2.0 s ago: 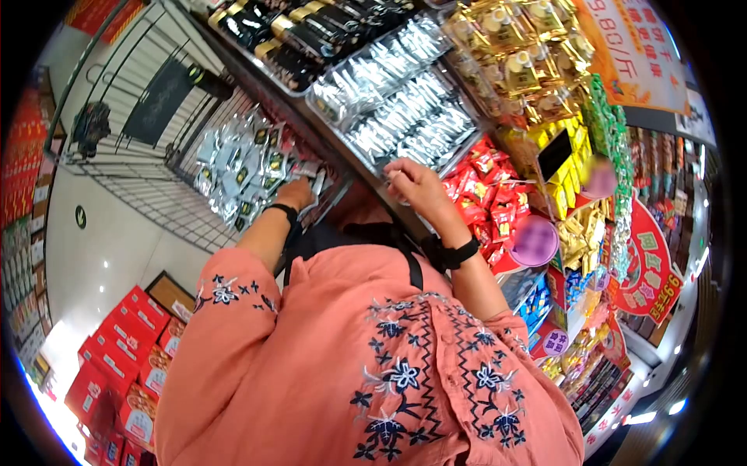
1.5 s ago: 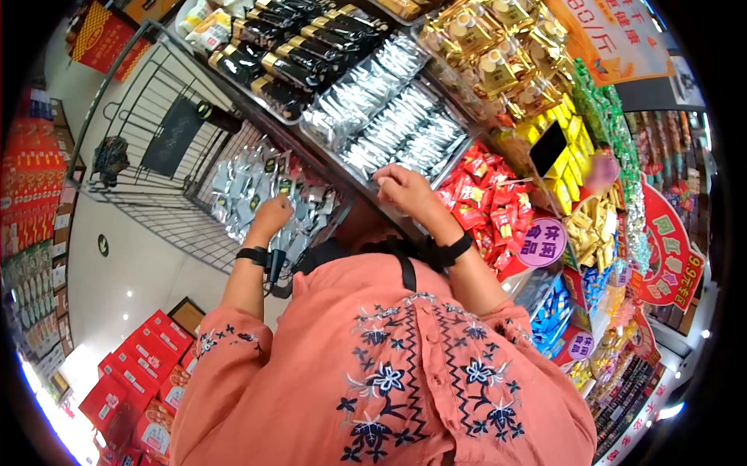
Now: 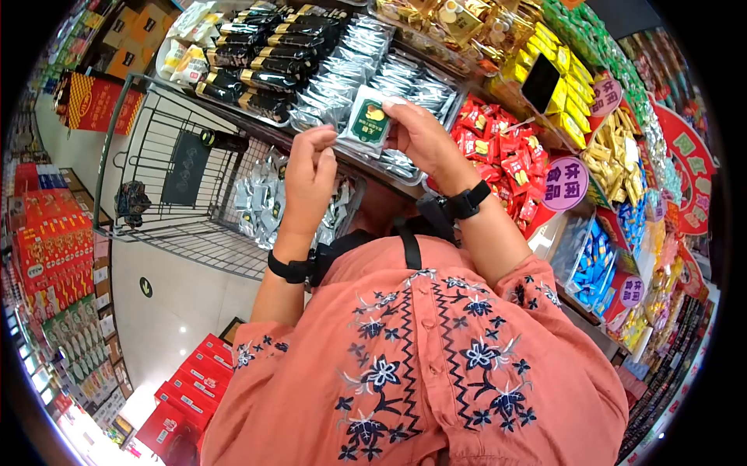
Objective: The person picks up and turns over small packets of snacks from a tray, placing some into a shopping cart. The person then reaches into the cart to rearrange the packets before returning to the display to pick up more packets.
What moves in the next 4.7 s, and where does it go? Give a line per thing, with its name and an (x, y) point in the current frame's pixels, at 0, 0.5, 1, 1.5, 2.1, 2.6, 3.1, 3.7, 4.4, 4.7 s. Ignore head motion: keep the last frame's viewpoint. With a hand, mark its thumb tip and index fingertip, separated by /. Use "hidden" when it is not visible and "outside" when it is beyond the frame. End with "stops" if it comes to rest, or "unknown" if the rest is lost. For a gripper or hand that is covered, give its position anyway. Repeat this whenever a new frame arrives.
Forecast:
silver snack packet with green label: (369, 121) (373, 110) (405, 79) (424, 62) (417, 61) (420, 63) (424, 63) (423, 58) hidden hidden
left hand: (330, 151)/(335, 135) (361, 120)/(357, 114) (402, 89)/(387, 80) (412, 56)/(418, 48) (414, 69)/(418, 51) (419, 72)/(422, 49) (422, 75)/(422, 53) (424, 69)/(421, 46) (424, 62)/(423, 44) (422, 63)/(419, 40)
right hand: (388, 101)/(374, 107) (395, 105)/(384, 104) (416, 91)/(413, 92) (435, 71)/(435, 66) (432, 59)/(425, 58) (431, 58)/(426, 57) (433, 57)/(428, 57) (434, 60)/(430, 56) (427, 61)/(420, 54) (430, 66)/(421, 60)

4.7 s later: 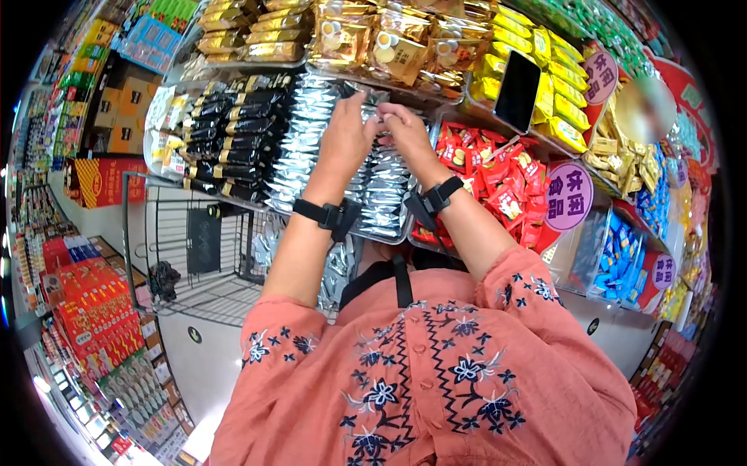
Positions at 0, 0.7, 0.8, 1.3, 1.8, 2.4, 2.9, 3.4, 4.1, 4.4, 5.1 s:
silver snack packet with green label: hidden (306, 245) (306, 245) (306, 241) (302, 250) (316, 231) (364, 139) (370, 118) (373, 110) hidden hidden
left hand: (372, 119)/(362, 94) (308, 261)/(304, 261) (312, 262)/(308, 261) (314, 246)/(301, 248) (304, 259)/(308, 255) (307, 240)/(310, 240) (347, 136)/(338, 130) (372, 124)/(355, 107) (377, 117)/(359, 100) stops
right hand: (386, 115)/(378, 107) (316, 265)/(315, 266) (320, 271)/(319, 269) (328, 270)/(330, 265) (323, 267)/(324, 261) (328, 219)/(327, 212) (379, 148)/(384, 138) (377, 115)/(381, 112) (381, 108)/(381, 107) (382, 106)/(380, 105) (385, 113)/(387, 108)

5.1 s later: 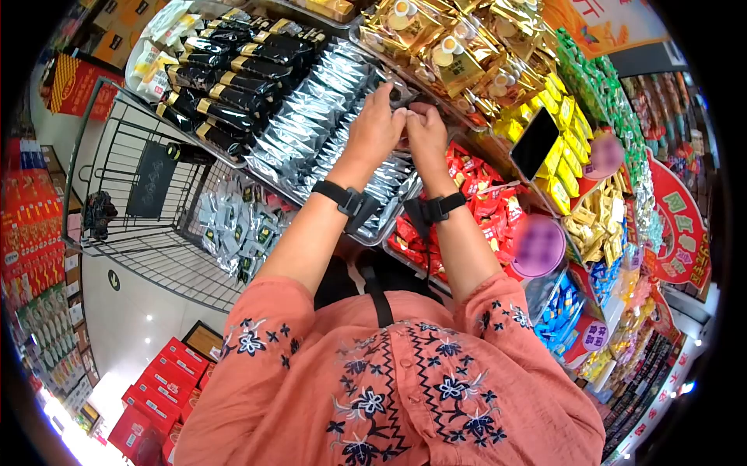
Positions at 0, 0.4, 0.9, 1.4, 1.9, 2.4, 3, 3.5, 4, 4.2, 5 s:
silver snack packet with green label: hidden hidden hidden hidden (232, 260) (225, 255) (279, 229) (365, 203) (376, 176) (375, 174) (397, 111)
left hand: (403, 111)/(388, 85) (390, 131)/(375, 105) (245, 246)/(240, 243) (240, 265)/(236, 266) (247, 265)/(231, 265) (215, 264)/(220, 262) (253, 234)/(267, 222) (361, 216)/(369, 201) (375, 173)/(371, 178) (370, 159)/(370, 168) (387, 116)/(384, 122)
right hand: (409, 112)/(410, 108) (404, 125)/(399, 123) (286, 236)/(287, 236) (285, 248)/(287, 250) (291, 253)/(293, 256) (280, 253)/(282, 252) (302, 236)/(297, 230) (358, 208)/(339, 209) (400, 163)/(391, 154) (405, 160)/(396, 156) (415, 128)/(416, 128)

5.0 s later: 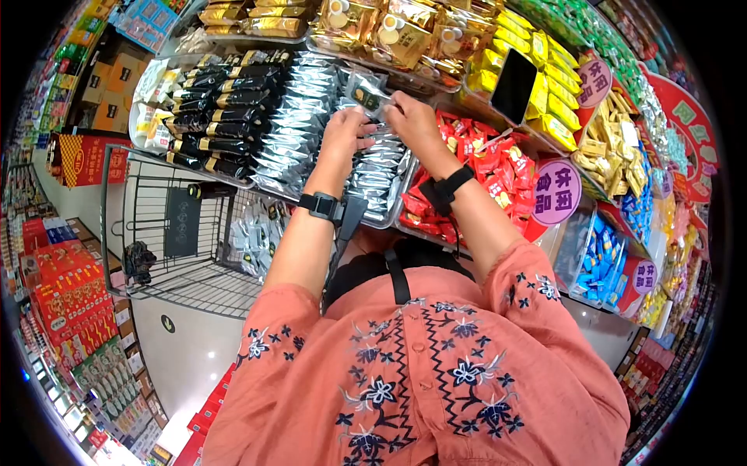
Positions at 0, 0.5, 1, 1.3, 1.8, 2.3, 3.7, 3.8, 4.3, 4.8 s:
silver snack packet with green label: hidden hidden hidden hidden hidden hidden (323, 197) (325, 186) (379, 156) (380, 150)
left hand: (360, 105)/(363, 111) (358, 90)/(359, 93) (370, 89)/(353, 88) (368, 94)/(351, 90) (274, 221)/(282, 220) (291, 268)/(280, 271) (291, 201)/(306, 197) (296, 192)/(309, 186) (363, 190)/(354, 174) (364, 161)/(367, 158)
right hand: (389, 108)/(391, 108) (380, 94)/(382, 91) (380, 94)/(381, 93) (380, 98)/(385, 97) (335, 203)/(339, 207) (315, 260)/(313, 259) (345, 177)/(339, 175) (359, 167)/(354, 164) (387, 148)/(372, 148) (395, 140)/(381, 139)

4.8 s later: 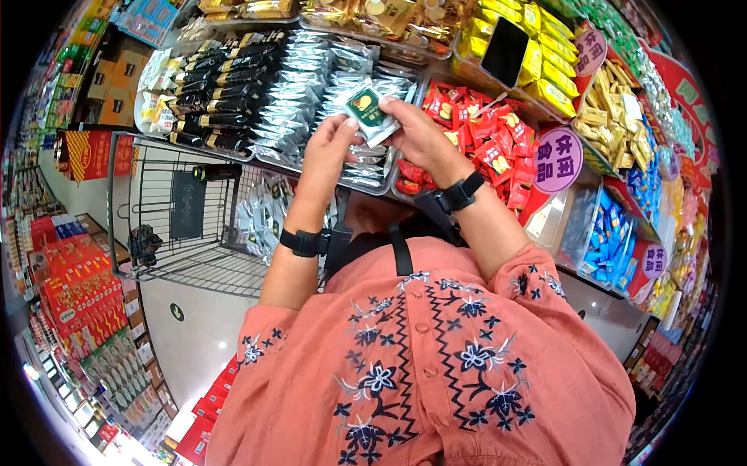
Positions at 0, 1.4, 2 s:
silver snack packet with green label: (370, 112) (360, 75) hidden
left hand: (352, 121)/(358, 120) (351, 69)/(346, 71) (356, 65)/(345, 67)
right hand: (383, 101)/(371, 102) (367, 69)/(371, 65) (367, 70)/(374, 71)

